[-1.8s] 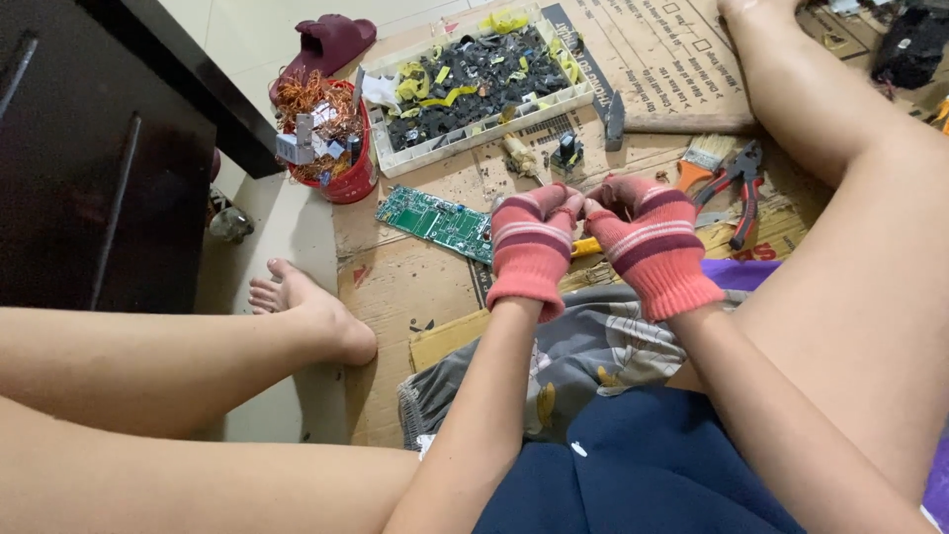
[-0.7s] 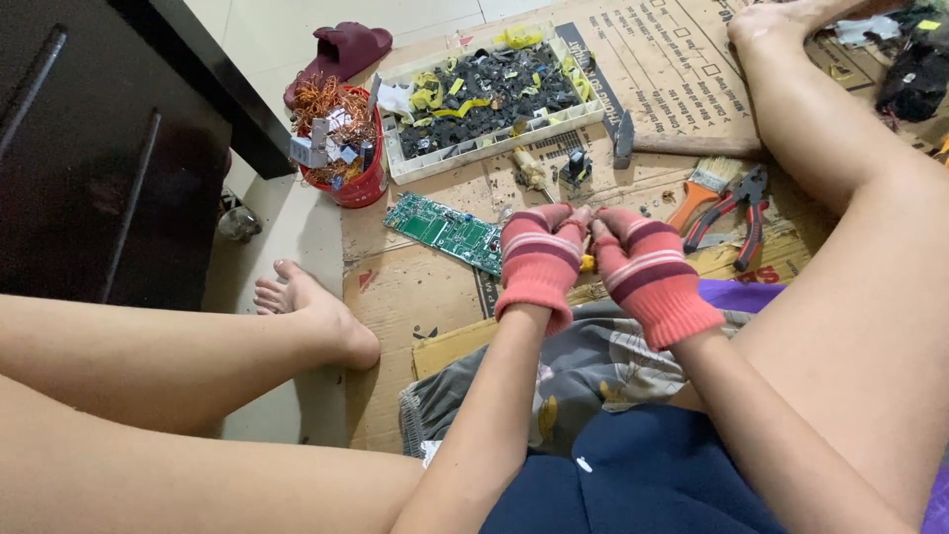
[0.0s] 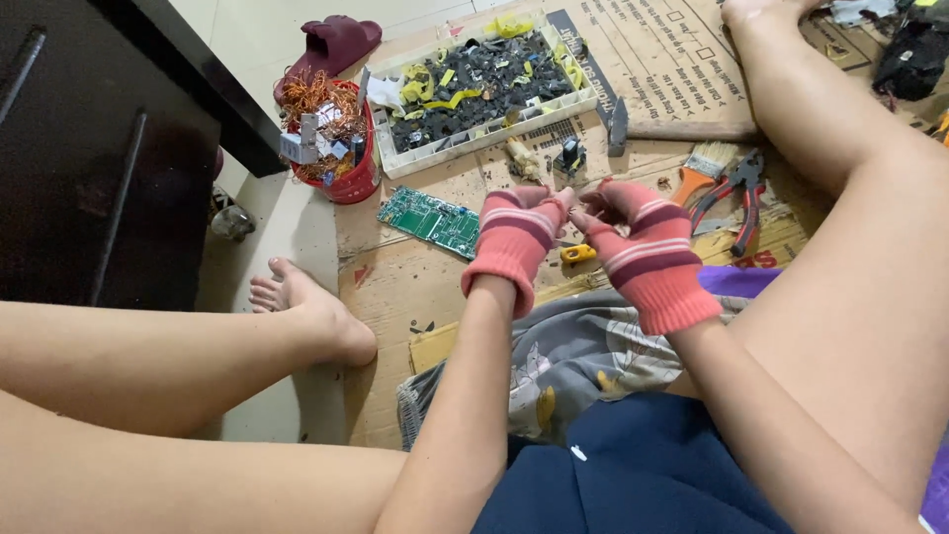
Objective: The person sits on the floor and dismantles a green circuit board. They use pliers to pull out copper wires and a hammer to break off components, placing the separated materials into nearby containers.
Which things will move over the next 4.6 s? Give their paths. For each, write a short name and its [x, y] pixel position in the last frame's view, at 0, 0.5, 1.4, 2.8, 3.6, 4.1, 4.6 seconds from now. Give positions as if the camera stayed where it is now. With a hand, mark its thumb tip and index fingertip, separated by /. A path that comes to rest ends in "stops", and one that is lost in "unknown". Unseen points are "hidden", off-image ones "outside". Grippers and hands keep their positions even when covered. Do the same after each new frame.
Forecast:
red and black pliers: [740, 182] [740, 182] [740, 182] [740, 182] [708, 161] [689, 148] [583, 190]
small component with copper wire coil: [572, 200] [567, 202] [573, 191] [578, 198] [555, 200] [514, 187] [490, 179]
left hand: [558, 198]/[546, 188] [558, 186]/[546, 182] [569, 181]/[577, 175] [585, 193]/[584, 182] [550, 195]/[546, 187] [500, 177]/[497, 177] [486, 165]/[482, 169]
right hand: [577, 216]/[576, 207] [572, 201]/[577, 204] [589, 182]/[577, 208] [586, 205]/[584, 202] [642, 154]/[633, 161] [683, 175]/[676, 160] [599, 221]/[572, 197]

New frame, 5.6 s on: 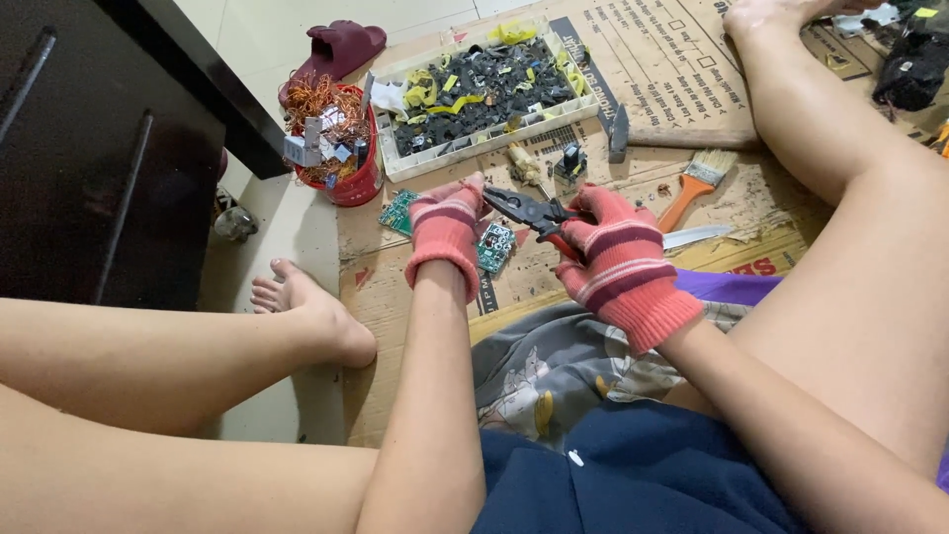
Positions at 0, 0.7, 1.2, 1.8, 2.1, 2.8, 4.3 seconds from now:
red and black pliers: [549, 223] [563, 214] [530, 240] [579, 195] [576, 196] [558, 198] [563, 205]
small component with copper wire coil: [483, 193] [511, 171] [508, 173] [509, 145] [514, 143] [512, 151] [527, 173]
left hand: [478, 166]/[473, 178] [499, 155]/[490, 171] [512, 156]/[500, 154] [503, 134]/[510, 162] [506, 126]/[513, 151] [517, 145]/[524, 164] [527, 157]/[520, 171]
right hand: [563, 257]/[573, 250] [556, 242]/[582, 236] [539, 220]/[572, 255] [570, 221]/[598, 241] [570, 222]/[598, 237] [557, 221]/[576, 220] [557, 240]/[574, 252]

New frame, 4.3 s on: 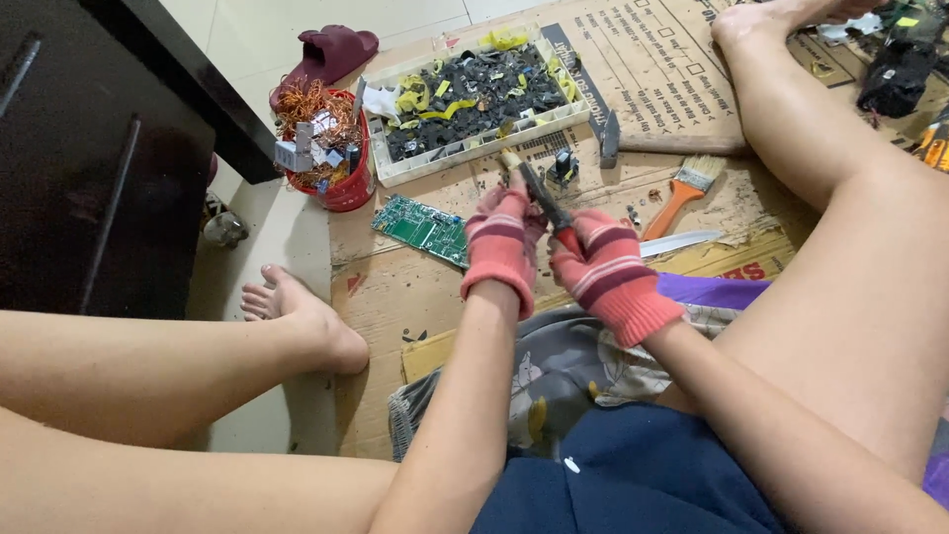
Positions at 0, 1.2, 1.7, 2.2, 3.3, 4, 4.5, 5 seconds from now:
red and black pliers: [555, 212] [554, 214] [572, 218] [554, 219] [576, 203] [599, 226] [586, 232] [588, 206]
small component with copper wire coil: [519, 181] [522, 181] [530, 180] [523, 175] [529, 170] [543, 181] [538, 185] [536, 171]
left hand: [519, 165]/[513, 179] [521, 180]/[517, 175] [528, 178]/[529, 175] [521, 177]/[526, 182] [517, 158]/[534, 177] [547, 208]/[547, 180] [544, 178]/[545, 175] [541, 166]/[534, 166]
right hand: [549, 247]/[566, 258] [561, 251]/[573, 251] [569, 238]/[585, 256] [556, 256]/[569, 267] [581, 227]/[595, 246] [609, 243]/[603, 258] [594, 248]/[591, 263] [601, 235]/[606, 237]

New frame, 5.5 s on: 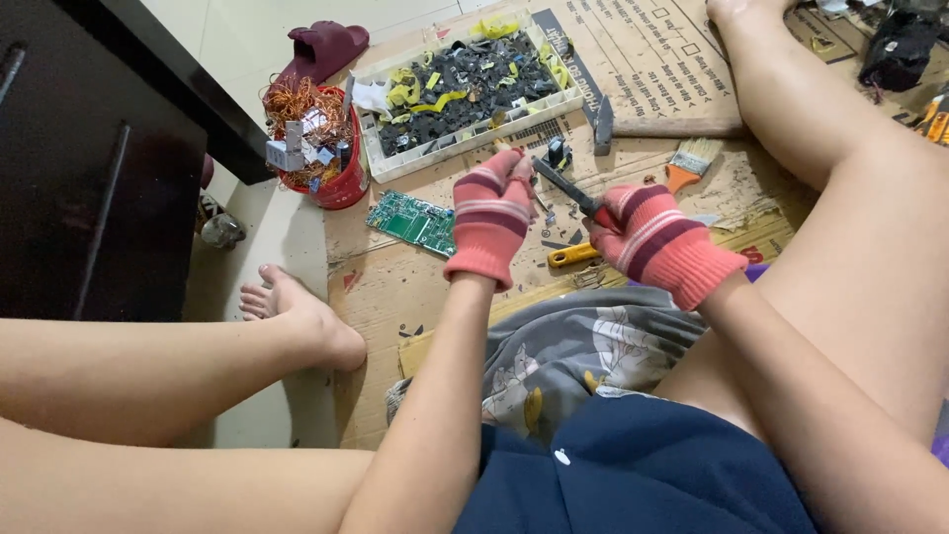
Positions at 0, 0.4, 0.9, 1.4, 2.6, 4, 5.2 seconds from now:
red and black pliers: [586, 203] [594, 200] [589, 207] [592, 208] [586, 200] [628, 222] [628, 222]
hammer with wooden handle: [657, 128] [657, 128] [657, 128] [657, 128] [657, 128] [657, 128] [634, 152]
small component with copper wire coil: [526, 162] [536, 177] [540, 172] [536, 171] [552, 161] [532, 232] [493, 270]
left hand: [527, 160]/[534, 159] [527, 171]/[544, 184] [535, 174]/[538, 166] [534, 178]/[541, 179] [535, 155]/[551, 167] [525, 233]/[517, 244] [500, 259]/[504, 266]
right hand: [603, 233]/[614, 239] [605, 224]/[616, 217] [596, 239]/[617, 249] [608, 243]/[621, 249] [583, 225]/[605, 248] [545, 241]/[539, 232] [623, 195]/[639, 199]

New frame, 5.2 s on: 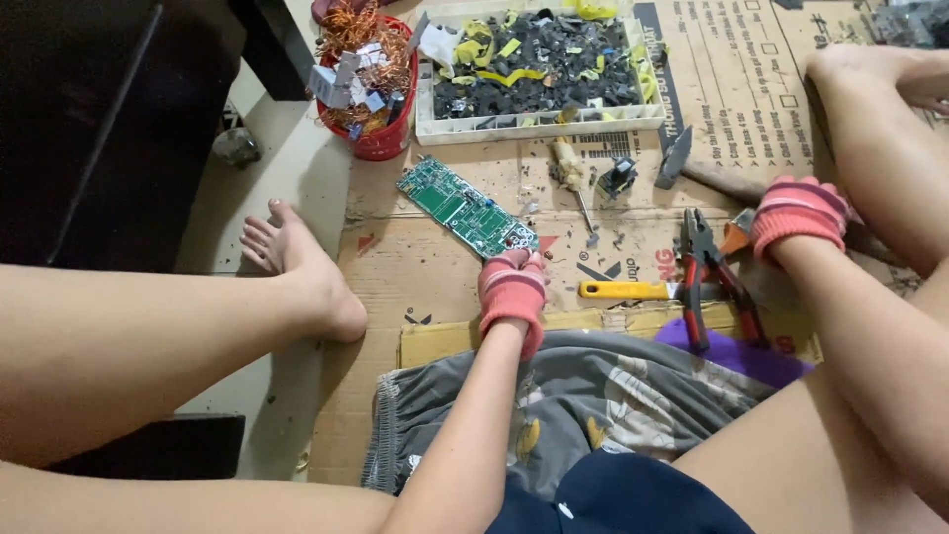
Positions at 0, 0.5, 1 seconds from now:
hammer with wooden handle: [734, 184] [723, 182] [706, 182]
small component with copper wire coil: [529, 258] [551, 194] hidden
left hand: [543, 250]/[540, 256] [545, 208]/[548, 195] [512, 187]/[505, 181]
right hand: [701, 225]/[715, 233] [705, 194]/[707, 198] [686, 208]/[685, 166]

